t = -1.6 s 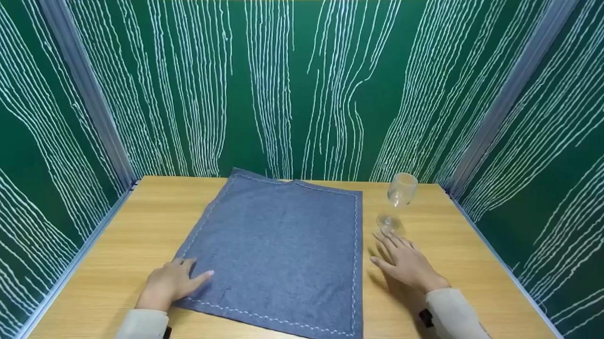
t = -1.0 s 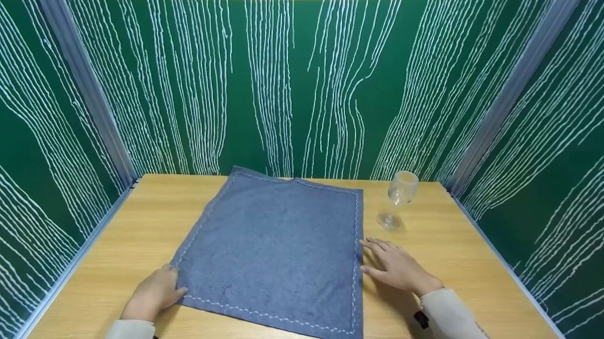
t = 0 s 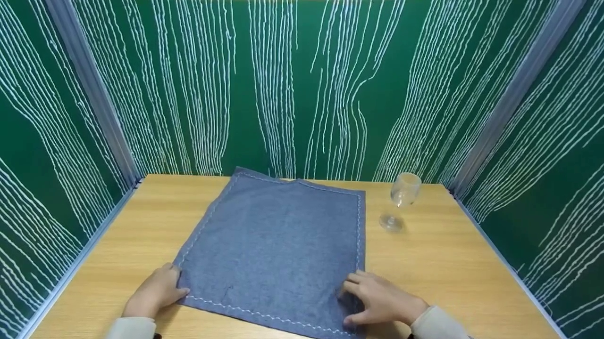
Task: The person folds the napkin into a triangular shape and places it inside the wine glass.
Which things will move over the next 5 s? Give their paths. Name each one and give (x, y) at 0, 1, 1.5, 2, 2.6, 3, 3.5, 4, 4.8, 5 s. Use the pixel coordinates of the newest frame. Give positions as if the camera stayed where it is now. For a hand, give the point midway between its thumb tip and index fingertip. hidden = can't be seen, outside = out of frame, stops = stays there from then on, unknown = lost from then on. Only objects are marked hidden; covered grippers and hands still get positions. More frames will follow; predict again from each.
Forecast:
right hand: (355, 308) (358, 327) (356, 303) (344, 276) (331, 251) (319, 239) (309, 237) (310, 246) (316, 252) (316, 255)

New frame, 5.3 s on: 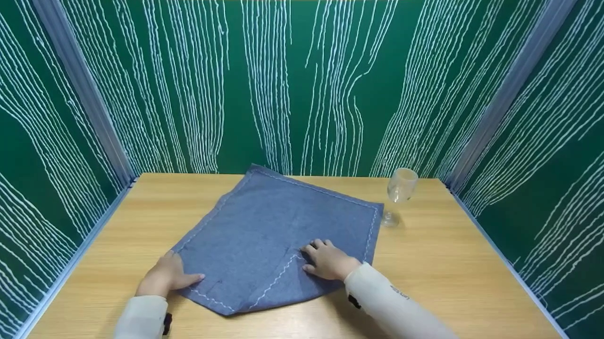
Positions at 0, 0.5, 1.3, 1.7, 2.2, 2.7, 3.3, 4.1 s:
left hand: (201, 264) (201, 258) (204, 249) (204, 250) unknown
right hand: (314, 256) (314, 262) (316, 270) (319, 272) (326, 278) (315, 241) (314, 217) (320, 215)

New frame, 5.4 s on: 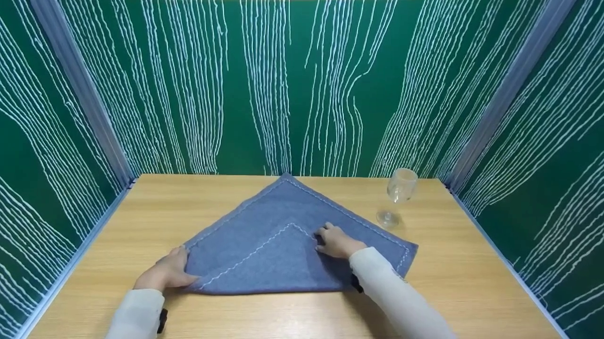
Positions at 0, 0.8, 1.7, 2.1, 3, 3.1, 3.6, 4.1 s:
blue-gray cloth napkin with white stitching: (292, 245) (294, 257) (297, 260) (297, 260) (296, 260) (296, 260) (296, 253) (296, 253)
left hand: (207, 261) (209, 270) (195, 267) (188, 269) stops
right hand: (327, 239) (335, 253) (337, 257) (336, 255) (327, 243) (327, 241) (323, 211) (326, 217)

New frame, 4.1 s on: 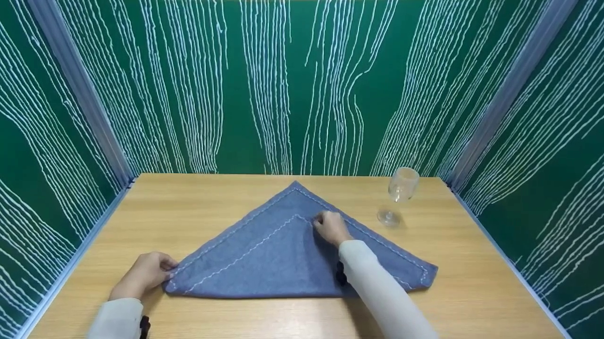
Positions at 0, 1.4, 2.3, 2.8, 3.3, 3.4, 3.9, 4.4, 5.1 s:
blue-gray cloth napkin with white stitching: (296, 252) (298, 254) (302, 267) (301, 267) (300, 261) (300, 260) (301, 260) (301, 261) (303, 252)
left hand: (186, 270) (184, 276) (179, 285) (179, 285) (177, 285) (177, 285) (178, 285) (197, 278) (202, 266)
right hand: (327, 217) (332, 226) (337, 240) (338, 235) (339, 218) (340, 216) (340, 222) (341, 220) (345, 201)

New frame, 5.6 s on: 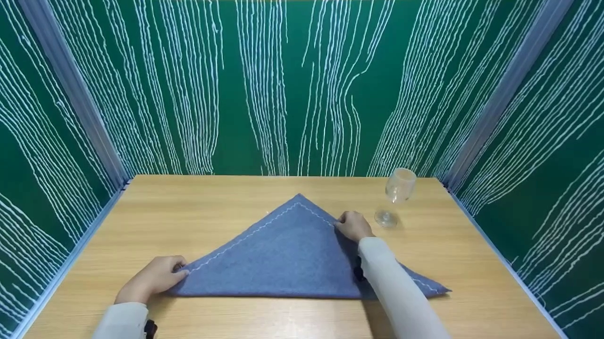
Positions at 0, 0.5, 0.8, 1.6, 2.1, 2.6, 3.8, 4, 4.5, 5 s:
blue-gray cloth napkin with white stitching: (299, 256) (300, 256) (300, 254) (299, 255) (299, 255) (299, 256) (300, 240) (300, 237) (300, 232) (302, 228)
left hand: (200, 270) (197, 268) (197, 268) (217, 267) (268, 280) (305, 291) (299, 269) (300, 268) (300, 261) (298, 253)
right hand: (349, 222) (352, 221) (354, 218) (354, 231) (357, 238) (355, 242) (350, 230) stops

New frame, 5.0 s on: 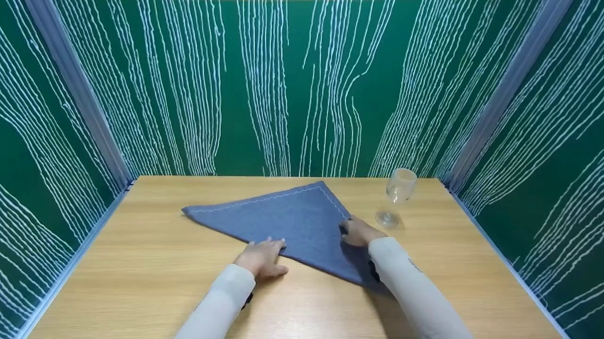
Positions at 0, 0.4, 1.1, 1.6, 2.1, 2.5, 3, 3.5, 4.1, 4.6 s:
left hand: (299, 253) (298, 245) (290, 235) (288, 230) (292, 229) (317, 250) unknown
right hand: (353, 228) (353, 231) (353, 237) (349, 234) (347, 232) (347, 231) (349, 222) (353, 224) (360, 235) (358, 240)

